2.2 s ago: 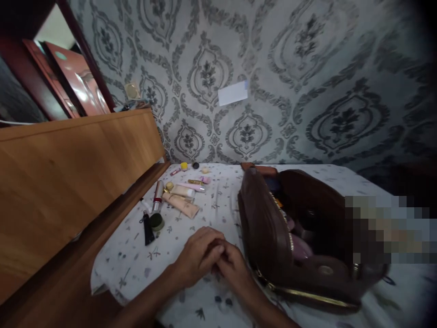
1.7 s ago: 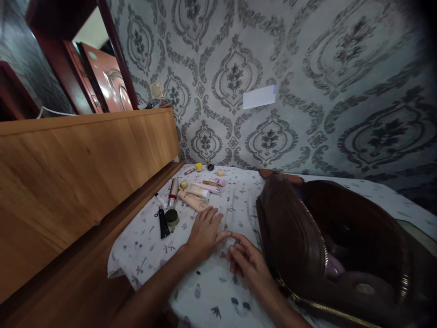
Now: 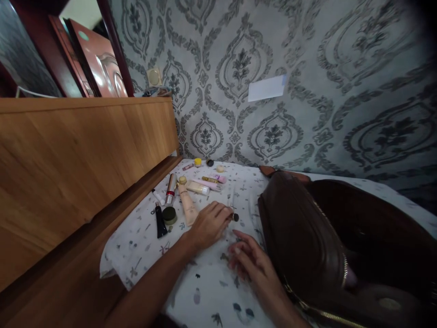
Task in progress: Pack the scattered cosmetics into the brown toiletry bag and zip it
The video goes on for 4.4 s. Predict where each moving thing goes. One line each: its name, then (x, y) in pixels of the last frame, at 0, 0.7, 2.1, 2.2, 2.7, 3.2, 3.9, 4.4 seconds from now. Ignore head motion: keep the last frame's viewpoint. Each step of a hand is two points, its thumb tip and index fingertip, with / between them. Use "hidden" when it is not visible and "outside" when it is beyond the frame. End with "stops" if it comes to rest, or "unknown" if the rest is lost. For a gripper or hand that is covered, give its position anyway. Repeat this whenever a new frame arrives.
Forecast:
slim beige tube with silver cap: (227, 216) (229, 224) (227, 225) (228, 226) (229, 229) (227, 229) (223, 230) (223, 235)
left hand: (231, 219)/(234, 217) (223, 203)/(221, 194) (221, 201)/(224, 200) (222, 202)/(225, 201) (223, 203)/(226, 203) (223, 203)/(225, 204) (222, 206)/(223, 207) (219, 208)/(222, 210)
right hand: (234, 244)/(232, 232) (240, 241)/(236, 251) (236, 246)/(235, 242) (234, 247)/(235, 244) (233, 249)/(237, 246) (231, 247)/(236, 246) (226, 259)/(233, 251) (226, 262)/(234, 254)

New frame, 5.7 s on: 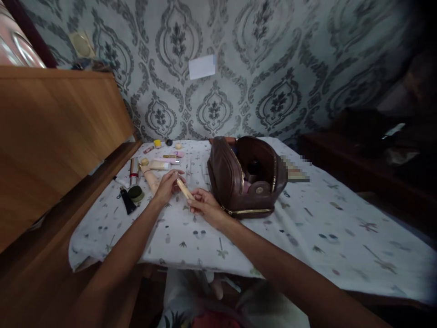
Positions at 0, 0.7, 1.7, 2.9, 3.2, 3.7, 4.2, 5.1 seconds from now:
slim beige tube with silver cap: (184, 190) (184, 189) (184, 189) (251, 133) (261, 139) (264, 155) hidden hidden
left hand: (179, 171)/(183, 174) (178, 169)/(183, 171) (179, 173)/(182, 170) (262, 107)/(246, 102) (265, 121)/(260, 118) (268, 142)/(266, 142) (262, 146)/(260, 144) (258, 137)/(262, 136)

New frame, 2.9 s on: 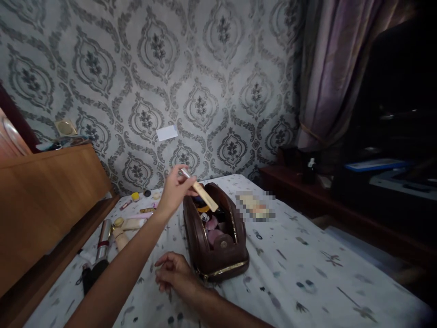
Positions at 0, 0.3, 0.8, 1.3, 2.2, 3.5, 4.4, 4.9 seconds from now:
slim beige tube with silver cap: (201, 190) (214, 190) (223, 202) hidden hidden (220, 201) stops
left hand: (198, 175)/(190, 169) (211, 178)/(207, 175) (220, 192)/(219, 192) (218, 195)/(217, 193) (211, 189)/(214, 188) (173, 237)/(174, 238) (173, 240)/(176, 240) (171, 242)/(176, 239)
right hand: (152, 273)/(157, 266) (152, 275)/(156, 268) (151, 279)/(155, 271) (149, 279)/(154, 274) (150, 279)/(155, 272) (148, 310)/(141, 308) (152, 305)/(143, 304) (155, 296)/(152, 300)

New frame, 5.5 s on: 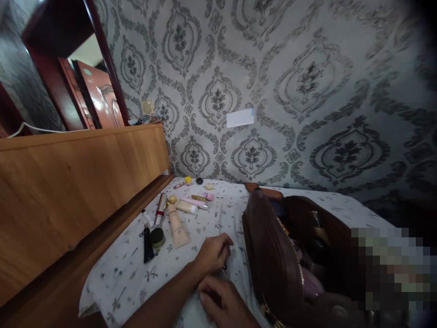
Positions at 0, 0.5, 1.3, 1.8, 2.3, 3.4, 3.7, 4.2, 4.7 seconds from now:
left hand: (224, 250)/(233, 248) (226, 251)/(234, 249) (233, 254)/(236, 253) (233, 254)/(235, 252) (232, 253)/(236, 250) (232, 253)/(237, 250) (232, 254)/(237, 250) (169, 200)/(170, 197) (160, 206)/(153, 201)
right hand: (200, 298)/(202, 301) (201, 298)/(204, 302) (198, 294)/(202, 299) (197, 293)/(202, 298) (200, 295)/(202, 300) (202, 296)/(202, 301) (199, 295)/(201, 300) (199, 272)/(202, 277) (190, 251)/(188, 253)

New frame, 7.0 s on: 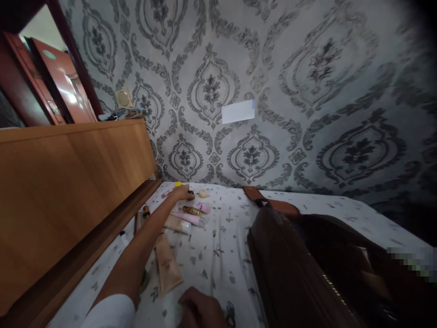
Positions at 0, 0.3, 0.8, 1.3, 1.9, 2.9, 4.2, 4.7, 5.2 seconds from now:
thin gold applicator: hidden hidden hidden hidden (153, 227) (183, 280) (190, 283) stops
left hand: (191, 194)/(189, 190) (178, 195)/(178, 192) (148, 218)/(153, 214) (150, 225)/(156, 224) (159, 233)/(161, 225) (180, 288)/(186, 277) (181, 282)/(188, 252) (180, 186)/(179, 182) (181, 189)/(182, 183)
right hand: (184, 312)/(177, 307) (182, 304)/(178, 311) (180, 306)/(177, 313) (180, 308)/(177, 314) (185, 294)/(182, 281) (189, 297)/(181, 283) (194, 295)/(184, 287) (194, 298)/(182, 282) (192, 303)/(180, 285)

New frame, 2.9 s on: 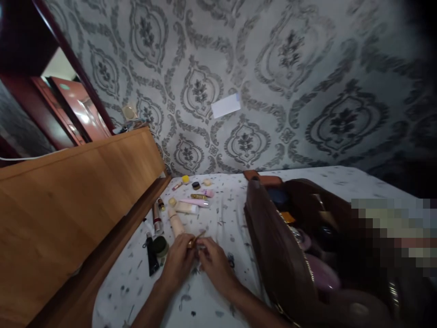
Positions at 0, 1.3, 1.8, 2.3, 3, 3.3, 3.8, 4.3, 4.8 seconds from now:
small jar with yellow lid: (186, 179) (186, 179) (186, 179) (189, 180) (194, 237) (206, 255) (249, 206) (308, 215) (302, 217)
thin gold applicator: (194, 241) (199, 242) (199, 246) (200, 246) (201, 247) stops
left hand: (193, 247)/(197, 240) (193, 243)/(197, 223) (187, 179)/(186, 176) (189, 181)/(189, 177) (191, 238)/(195, 225) (203, 261)/(206, 241) (255, 212)/(246, 195) (311, 217)/(301, 202) (313, 217)/(289, 208)
right hand: (200, 251)/(193, 243) (204, 250)/(195, 245) (206, 257)/(195, 246) (204, 260)/(194, 248) (210, 239)/(199, 241) (222, 248)/(209, 257) (225, 243)/(207, 260) (223, 244)/(206, 257) (222, 247)/(207, 258)

